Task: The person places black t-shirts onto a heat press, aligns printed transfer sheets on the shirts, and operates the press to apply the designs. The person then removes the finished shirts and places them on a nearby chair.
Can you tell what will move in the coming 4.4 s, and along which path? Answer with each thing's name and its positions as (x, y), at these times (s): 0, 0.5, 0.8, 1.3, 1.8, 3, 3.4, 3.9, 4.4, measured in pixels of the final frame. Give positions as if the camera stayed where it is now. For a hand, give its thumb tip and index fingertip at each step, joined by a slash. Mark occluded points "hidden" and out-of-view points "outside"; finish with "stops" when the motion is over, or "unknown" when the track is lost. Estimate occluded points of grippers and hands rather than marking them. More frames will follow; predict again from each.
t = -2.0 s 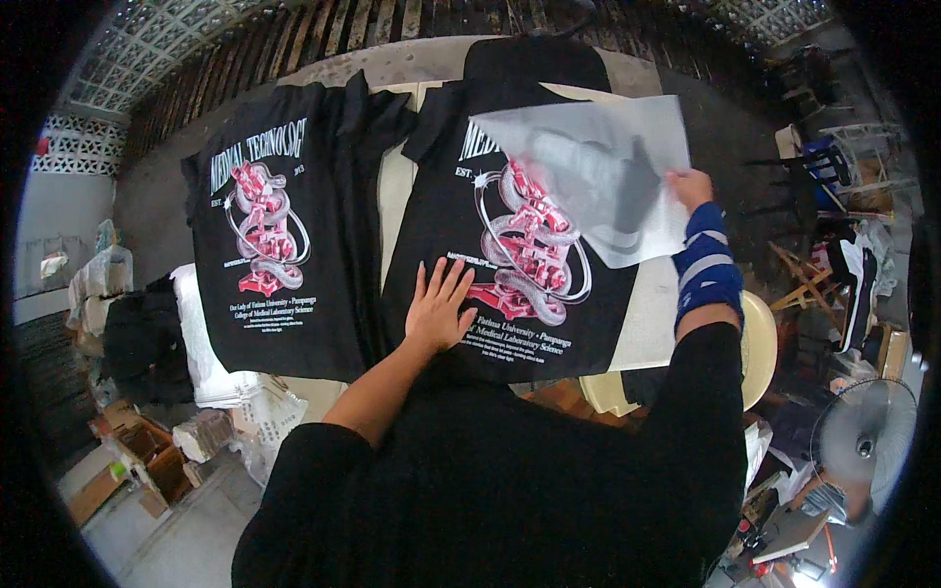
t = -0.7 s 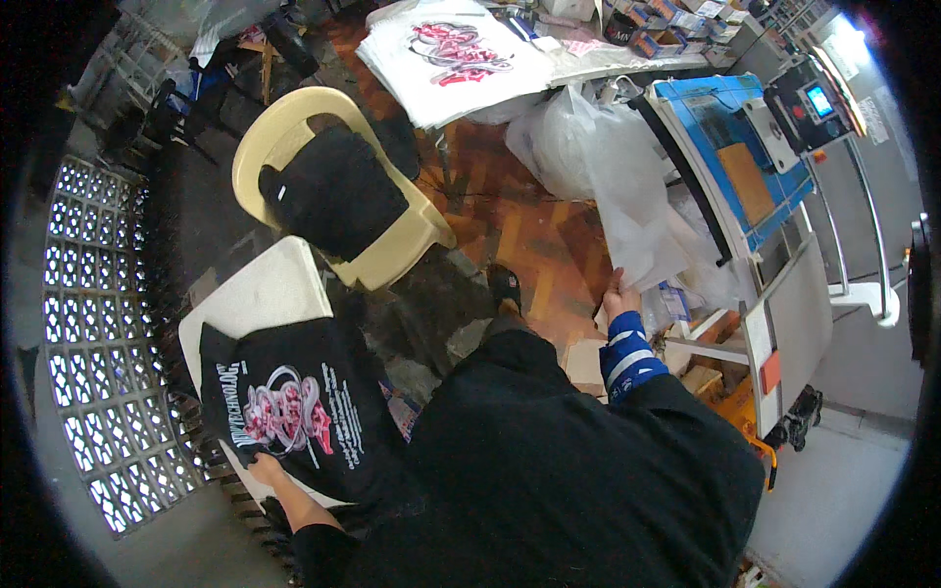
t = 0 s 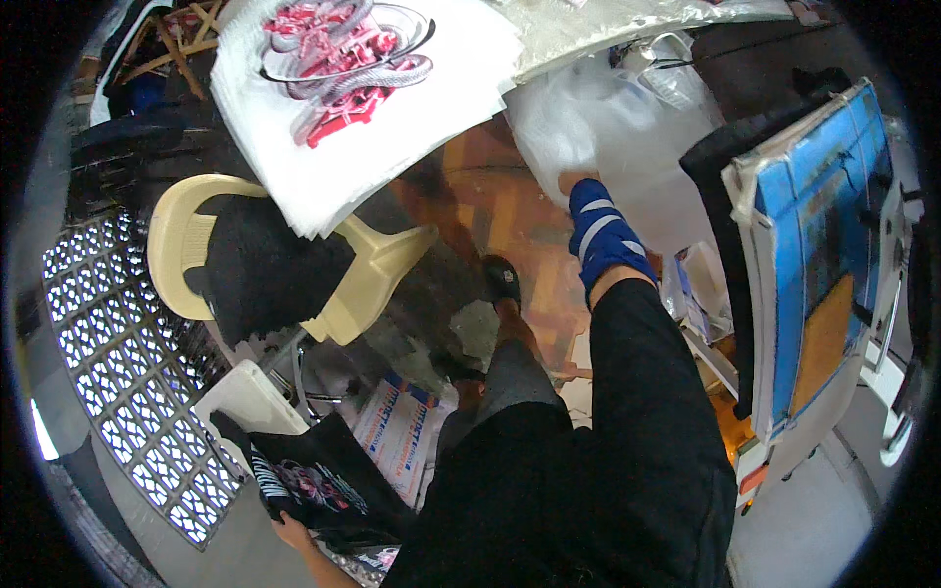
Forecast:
black t-shirt with large pink print: (324, 485) (310, 476) (304, 460) outside outside hidden hidden hidden hidden
black t-shirt with small chest logo: (272, 269) (272, 269) (272, 269) (426, 362) (594, 474) (785, 476) (799, 402) (790, 376) (789, 374)
translucent transfer film sheet: (625, 162) (622, 185) (618, 176) (623, 220) stops
small logo transfer film: hidden hidden hidden hidden hidden (786, 553) (825, 429) (829, 391) (837, 392)
left hand: (279, 510)/(272, 511) (263, 513)/(264, 507) (254, 518)/(250, 508) (468, 564)/(473, 552) (566, 529)/(563, 527) unknown
right hand: (560, 155)/(568, 139) (596, 217)/(597, 207) (630, 248)/(632, 244) (417, 517)/(418, 494) (629, 542)/(627, 534) (785, 545)/(795, 541) (845, 445)/(845, 442) (853, 401)/(853, 399) (834, 395)/(839, 388)

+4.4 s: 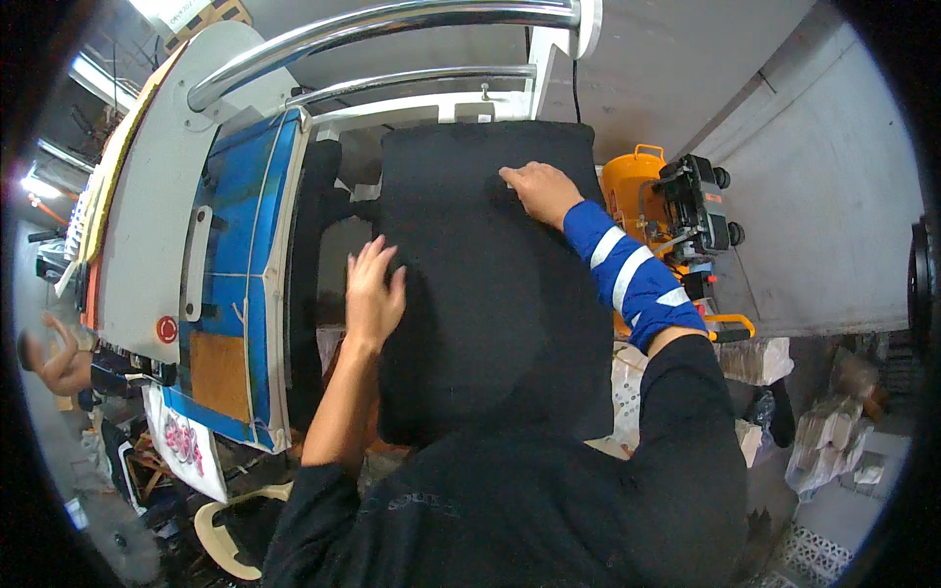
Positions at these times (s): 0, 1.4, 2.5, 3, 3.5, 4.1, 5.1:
blue and white heat press head: (198, 250) (198, 250) (512, 196) (511, 183) (497, 206) (574, 160) (510, 189)
translucent transfer film sheet: (264, 406) (264, 406) (264, 406) (267, 397) (249, 467) (319, 435) hidden
small logo transfer film: (515, 179) (277, 499) hidden hidden hidden hidden hidden
left hand: (397, 269)/(393, 248) (287, 493)/(276, 483) (251, 381)/(251, 380) (270, 414)/(261, 407) (260, 513)/(261, 507) (307, 456)/(306, 456) (263, 434)/(268, 429)
right hand: (517, 187)/(508, 176) (274, 491)/(255, 492) (678, 291)/(736, 293) (674, 269)/(735, 271) (633, 272)/(699, 268) (732, 219)/(757, 223) (679, 263)/(727, 269)

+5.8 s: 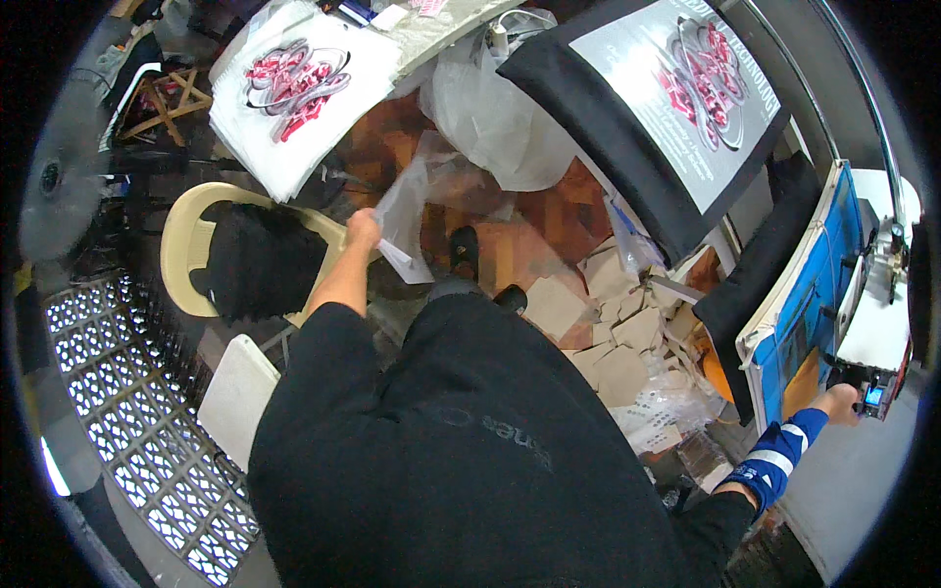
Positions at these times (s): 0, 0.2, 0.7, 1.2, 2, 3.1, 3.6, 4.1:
blue and white heat press head: (838, 301) (843, 321) (864, 331) (859, 301) (852, 295) (853, 356) (839, 310) (853, 336)
translucent transfer film sheet: (409, 220) (443, 221) (433, 194) stops
translucent transfer film sheet: hidden hidden (539, 174) (531, 153) (536, 234) (514, 226) stops
left hand: (371, 226)/(373, 212) (407, 221)/(414, 213) (394, 182)/(384, 190) (521, 175)/(519, 178) (466, 266)/(463, 260) (415, 170)/(411, 157) (452, 280)/(450, 281) (474, 243)/(470, 236)
right hand: (854, 393)/(859, 393) (854, 418)/(854, 425) (866, 428)/(867, 434) (860, 420)/(859, 429) (859, 398)/(857, 415) (856, 432)/(860, 435) (850, 414)/(851, 435) (752, 425)/(765, 431)

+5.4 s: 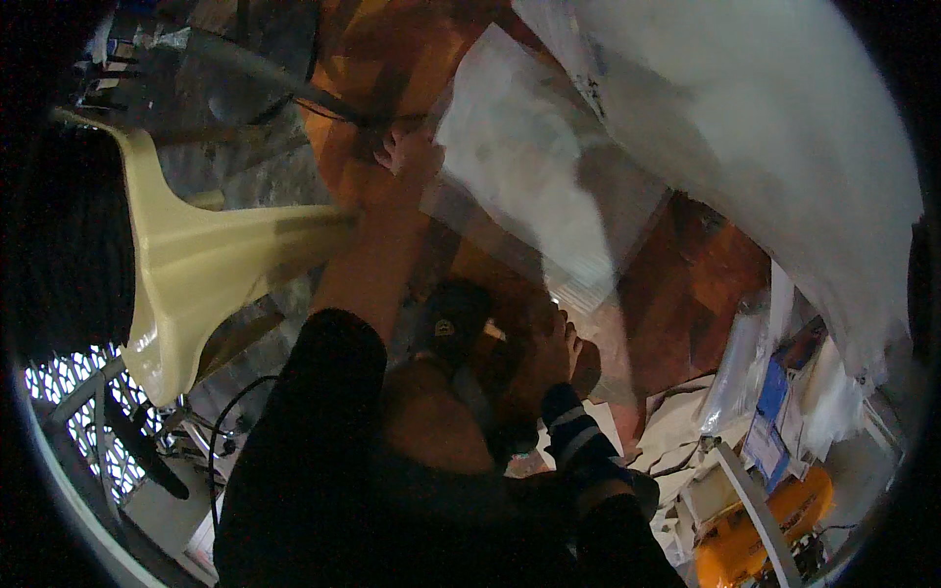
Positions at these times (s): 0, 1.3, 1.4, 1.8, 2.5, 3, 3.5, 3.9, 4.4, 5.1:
translucent transfer film sheet: (537, 169) (459, 106) (454, 105) (386, 87) (428, 99) (427, 4) stops
small film scraps: hidden hidden hidden (512, 123) (528, 137) (539, 147) (657, 382) hidden hidden hidden
left hand: (433, 149)/(418, 131) (453, 136)/(447, 122) (439, 122)/(431, 110) (385, 102)/(372, 101) (412, 161)/(405, 159) (422, 203)/(417, 199) (439, 89)/(431, 55) unknown
right hand: (528, 337)/(534, 314) (553, 266)/(558, 263) (551, 252)/(558, 247) (533, 148)/(544, 134) (517, 133)/(520, 116) (524, 144)/(531, 136) (692, 421)/(715, 424) unknown

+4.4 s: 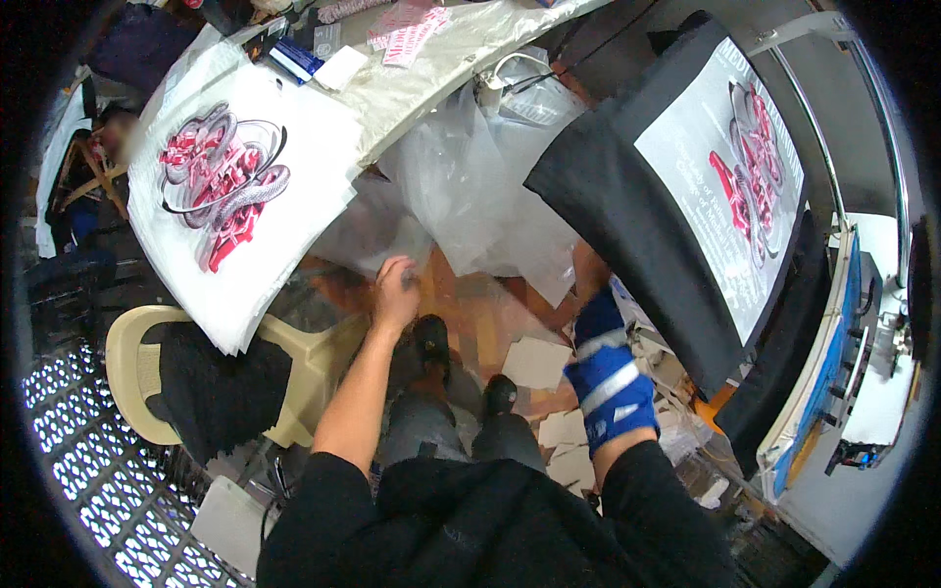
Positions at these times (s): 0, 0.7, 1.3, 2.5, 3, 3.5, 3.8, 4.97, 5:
translucent transfer film sheet: (537, 243) (571, 338) (393, 302) (376, 242) (376, 242) (376, 242) hidden hidden hidden
translucent transfer film sheet: hidden hidden hidden (446, 169) (467, 335) (388, 349) (399, 272) (382, 249) (382, 249)
left hand: (419, 271)/(415, 258) (496, 313)/(497, 307) (371, 307)/(372, 303) (415, 334)/(418, 338) (370, 244)/(400, 250) (334, 336)/(339, 333) (360, 283)/(364, 283) (463, 241)/(477, 245) (467, 244)/(480, 248)
right hand: (570, 209)/(587, 199) (614, 353)/(594, 362) (580, 406)/(580, 401) (481, 222)/(489, 216) (448, 459)/(442, 450) (504, 397)/(511, 390) (564, 425)/(567, 430) (535, 239)/(551, 256) (539, 255)/(557, 272)

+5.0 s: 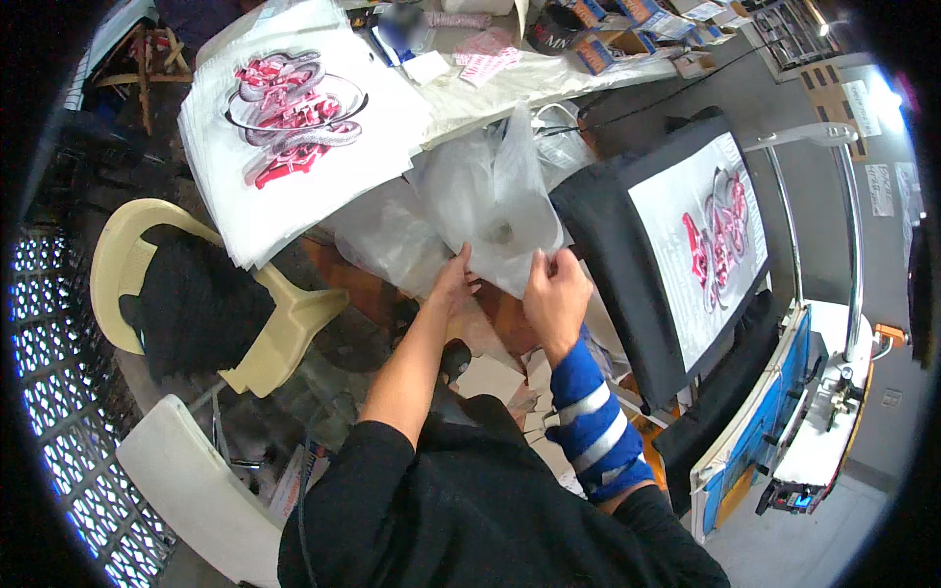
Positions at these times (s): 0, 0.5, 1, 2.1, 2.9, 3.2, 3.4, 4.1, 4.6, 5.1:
translucent transfer film sheet: (512, 213) (490, 370) (407, 396) (386, 238) (401, 222) (401, 222) (401, 222) hidden hidden hidden
translucent transfer film sheet: hidden hidden hidden hidden (489, 188) (491, 185) (513, 184) (370, 305) (404, 333) (409, 264)
left hand: (467, 247)/(473, 256) (458, 328)/(463, 332) (346, 382)/(350, 382) (391, 289)/(380, 279) (495, 239)/(491, 225) (532, 198)/(535, 186) (556, 199)/(550, 182) (241, 256)/(245, 233) (305, 293)/(301, 280) (340, 410)/(337, 401)
right hand: (536, 255)/(545, 272) (520, 367)/(538, 369) (470, 374)/(477, 369) (505, 445)/(518, 445) (545, 432)/(539, 433) (505, 492)/(500, 491) (528, 462)/(521, 463) (508, 261)/(467, 253) (483, 367)/(483, 358) (445, 325)/(446, 324)

